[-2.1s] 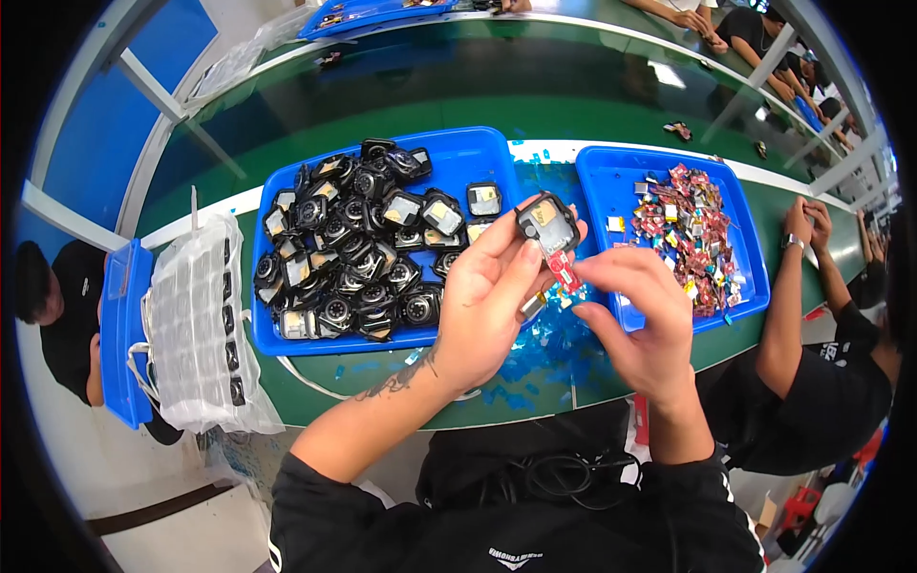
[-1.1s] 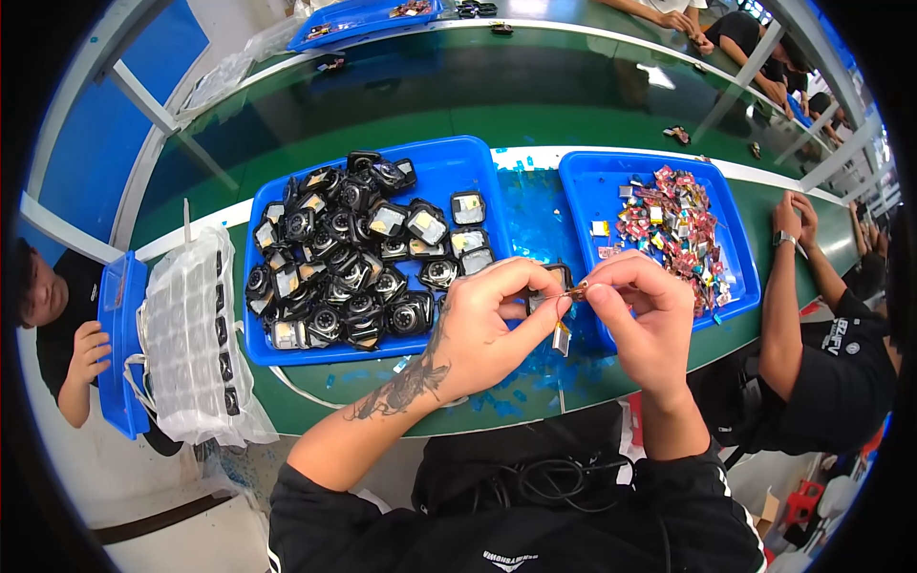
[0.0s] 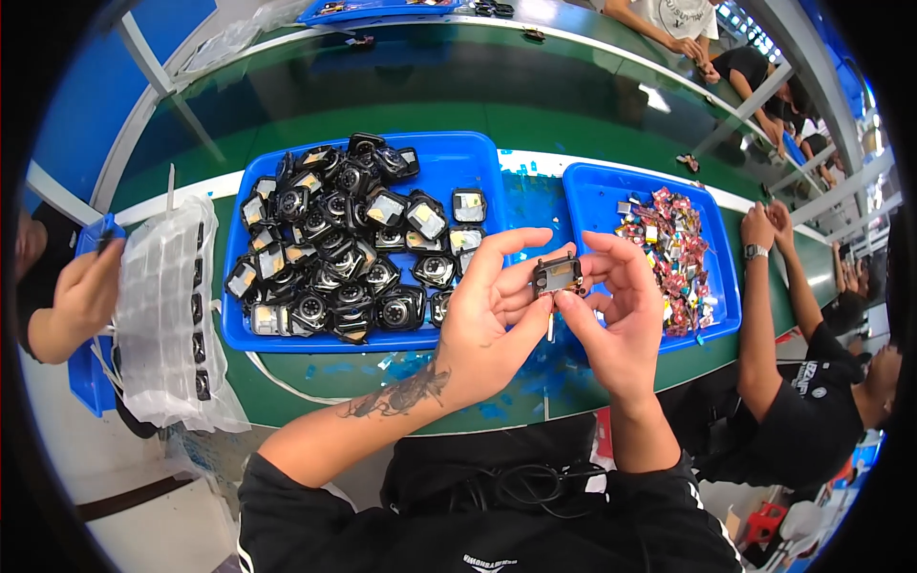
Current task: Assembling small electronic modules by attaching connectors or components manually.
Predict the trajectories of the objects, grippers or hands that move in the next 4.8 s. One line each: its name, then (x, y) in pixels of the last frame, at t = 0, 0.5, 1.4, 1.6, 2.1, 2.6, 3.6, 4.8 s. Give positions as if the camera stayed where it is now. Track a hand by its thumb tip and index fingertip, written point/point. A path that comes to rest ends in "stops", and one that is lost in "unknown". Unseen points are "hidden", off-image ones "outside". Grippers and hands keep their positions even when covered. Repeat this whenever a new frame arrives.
black watch casing with red circuit board: (557, 275) (572, 255) (553, 131) stops
black watch casing: (468, 206) (468, 206) (468, 206) (468, 203) (516, 243) (489, 255) (525, 271) (514, 258)
red circuit board with battery: hidden hidden hidden hidden hidden (601, 245) (573, 292) (554, 300)
left hand: (546, 300)/(544, 237) (548, 283)/(537, 225) (563, 359)/(602, 335) (557, 336)/(582, 304) (490, 225)/(509, 210) (502, 246)/(496, 219) (562, 319)/(560, 297) (549, 296)/(544, 288)
right hand: (558, 297)/(584, 238) (556, 279)/(576, 221) (533, 114)/(534, 100) (481, 209)/(468, 182) (525, 203)/(534, 193) (596, 255)/(593, 239) (577, 286)/(582, 274) (573, 269)/(567, 255)

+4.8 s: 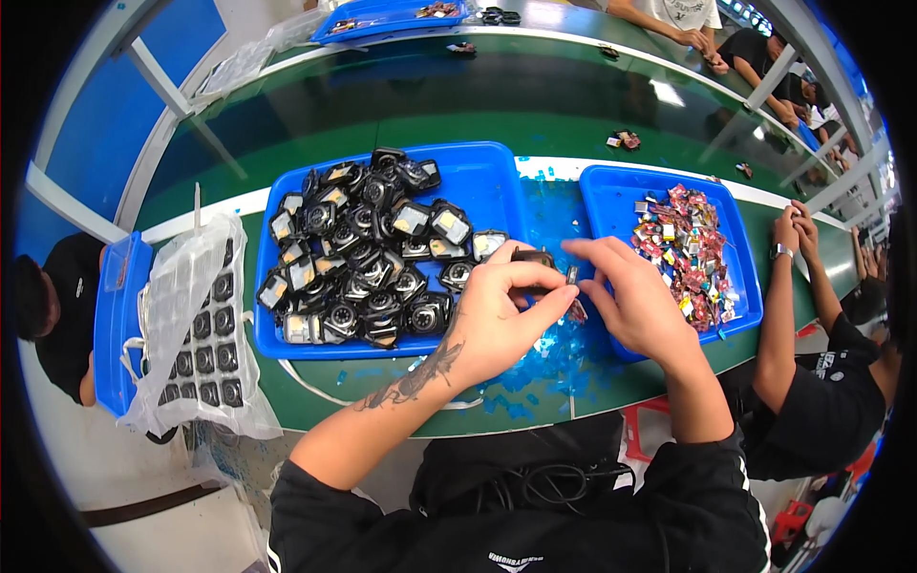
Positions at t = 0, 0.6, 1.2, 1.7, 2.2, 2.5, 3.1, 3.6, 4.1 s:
black watch casing: (533, 264) (553, 253) (575, 263) (576, 265) (584, 278) (578, 263) (573, 265) (580, 288) (574, 297)
red circuit board with battery: (575, 302) (566, 282) (571, 292) (572, 301) (564, 318) (558, 308) (592, 299) (588, 309) (583, 310)
left hand: (569, 299)/(564, 292) (544, 272)/(548, 224) (558, 293)/(567, 236) (559, 295)/(568, 238) (557, 300)/(572, 249) (549, 288)/(560, 239) (567, 308)/(592, 267) (570, 321)/(585, 299) (576, 320)/(581, 308)
right hand: (592, 272)/(585, 257) (599, 283)/(597, 268) (580, 285)/(581, 270) (581, 282)/(581, 270) (581, 289)/(610, 283) (568, 291)/(603, 262) (610, 287)/(602, 276) (620, 298)/(614, 288) (605, 300)/(604, 307)

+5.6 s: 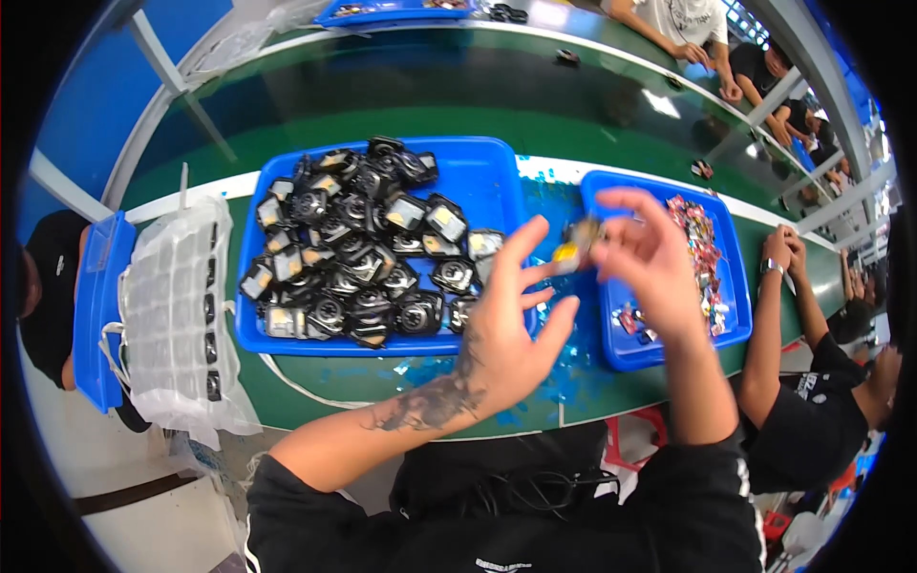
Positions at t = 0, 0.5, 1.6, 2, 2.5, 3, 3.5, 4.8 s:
black watch casing: (585, 238) (625, 142) stops
red circuit board with battery: (579, 251) (623, 140) stops
black watch casing: (446, 221) (446, 221) (506, 255) (514, 244) (536, 270) (529, 259) (530, 244) (570, 262)
red circuit board with battery: hidden hidden hidden (662, 247) (577, 292) (570, 293) (591, 299) (572, 310)
left hand: (564, 307)/(543, 235) (585, 369)/(627, 349) (516, 244)/(520, 231) (556, 285)/(561, 258) (570, 310)/(569, 292) (564, 292)/(569, 284) (539, 270)/(542, 213) (560, 290)/(569, 244)
right hand: (581, 251)/(589, 202) (586, 138)/(595, 122) (640, 221)/(648, 215) (661, 230)/(675, 227) (574, 283)/(592, 280) (594, 290)/(587, 268) (619, 282)/(625, 271) (579, 284)/(581, 270)

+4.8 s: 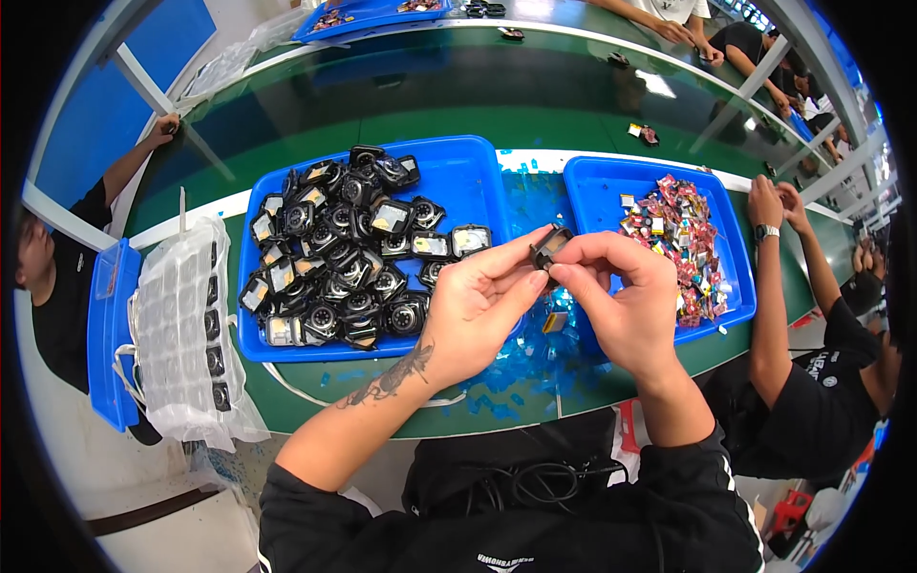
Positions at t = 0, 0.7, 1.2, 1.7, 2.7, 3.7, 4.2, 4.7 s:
black watch casing: (552, 249) (567, 269) (554, 246) (559, 254) (561, 307) (566, 287) (566, 283) (545, 221)
red circuit board with battery: (555, 298) (554, 318) (555, 288) (579, 286) (581, 322) (571, 299) (561, 306) (540, 248)
left hand: (540, 278)/(548, 231) (543, 293)/(557, 246) (535, 269)/(544, 217) (549, 303)/(572, 261) (561, 335)/(565, 317) (560, 307)/(575, 265) (559, 311)/(566, 258) (550, 291)/(515, 215)
right hand: (559, 271)/(560, 256) (564, 281)/(602, 272) (557, 303)/(564, 282) (591, 292)/(592, 268) (610, 313)/(616, 280) (590, 301)/(608, 249) (578, 300)/(599, 240) (563, 219)/(569, 162)

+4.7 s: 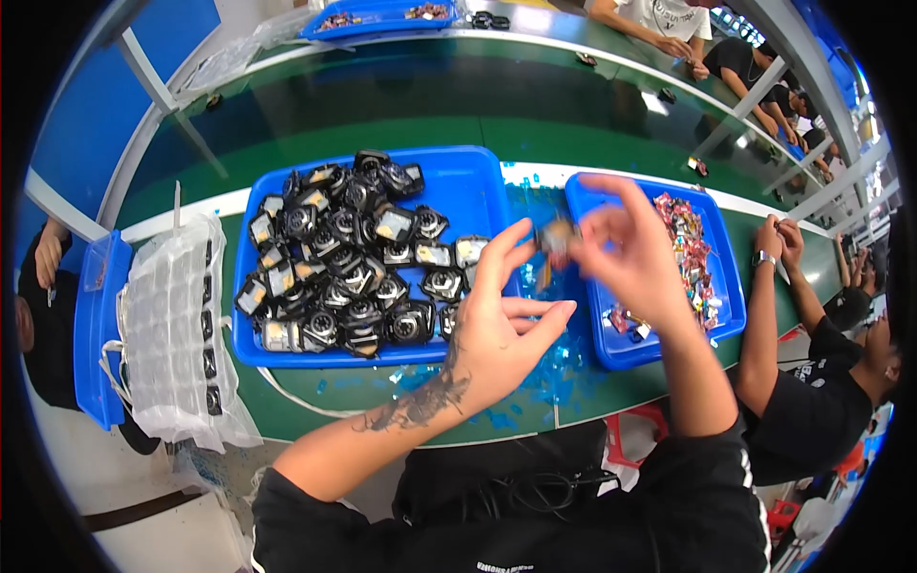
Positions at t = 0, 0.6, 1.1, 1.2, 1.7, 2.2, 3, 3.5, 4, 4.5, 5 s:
black watch casing: (557, 238) (569, 143) stops
red circuit board with battery: (550, 264) (566, 142) stops
black watch casing: (394, 225) (394, 225) (401, 227) (394, 232) (531, 266) (524, 282) (543, 296) (539, 304) (557, 274) (576, 279) (586, 293)
red circuit board with battery: hidden hidden hidden hidden hidden (684, 278) (584, 333) (582, 335) (555, 309) (569, 313) (567, 334)
left hand: (560, 308)/(530, 231) (586, 365)/(606, 303) (549, 335)/(548, 290) (529, 329)/(514, 281) (528, 289)/(499, 215) (518, 266)/(525, 241) (576, 329)/(576, 318) (568, 317)/(575, 312) (547, 285)/(557, 247) (557, 302)/(568, 255) (559, 315)/(577, 270)
right hand: (575, 237)/(583, 180) (558, 130)/(568, 107) (404, 255)/(408, 212) (398, 254)/(398, 211) (503, 260)/(498, 259) (675, 276)/(681, 266) (594, 303)/(604, 296) (590, 309)/(586, 289) (566, 301)/(568, 283) (575, 303)/(581, 290) (577, 309)/(603, 309)

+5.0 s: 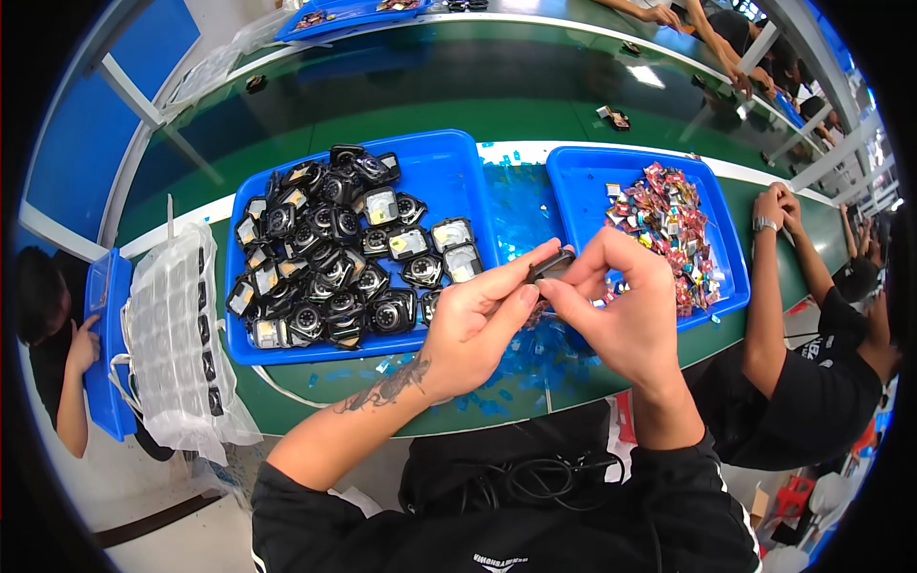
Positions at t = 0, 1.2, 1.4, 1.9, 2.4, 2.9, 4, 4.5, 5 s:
black watch casing: (552, 266) (538, 256) (540, 265) (547, 269) (547, 274) (518, 190) (578, 110) stops
red circuit board with battery: (536, 311) (565, 295) (565, 299) (552, 289) (543, 295) (515, 214) (575, 109) stops
black watch casing: (380, 206) (380, 206) (380, 206) (380, 206) (380, 206) (380, 206) (419, 185) (480, 244) (472, 247)
left hand: (530, 292)/(547, 244) (544, 302)/(559, 269) (544, 305)/(555, 281) (545, 315)/(559, 269) (536, 311)/(556, 251) (529, 289)/(487, 199) (418, 231)/(346, 189) (470, 235)/(477, 214) (479, 243)/(475, 210)
right hand: (549, 284)/(575, 283) (589, 296)/(588, 281) (587, 294)/(591, 287) (562, 300)/(582, 274) (554, 293)/(577, 256) (537, 200)/(544, 162) (421, 182)/(428, 166) (640, 227)/(649, 221) (649, 211)/(657, 210)

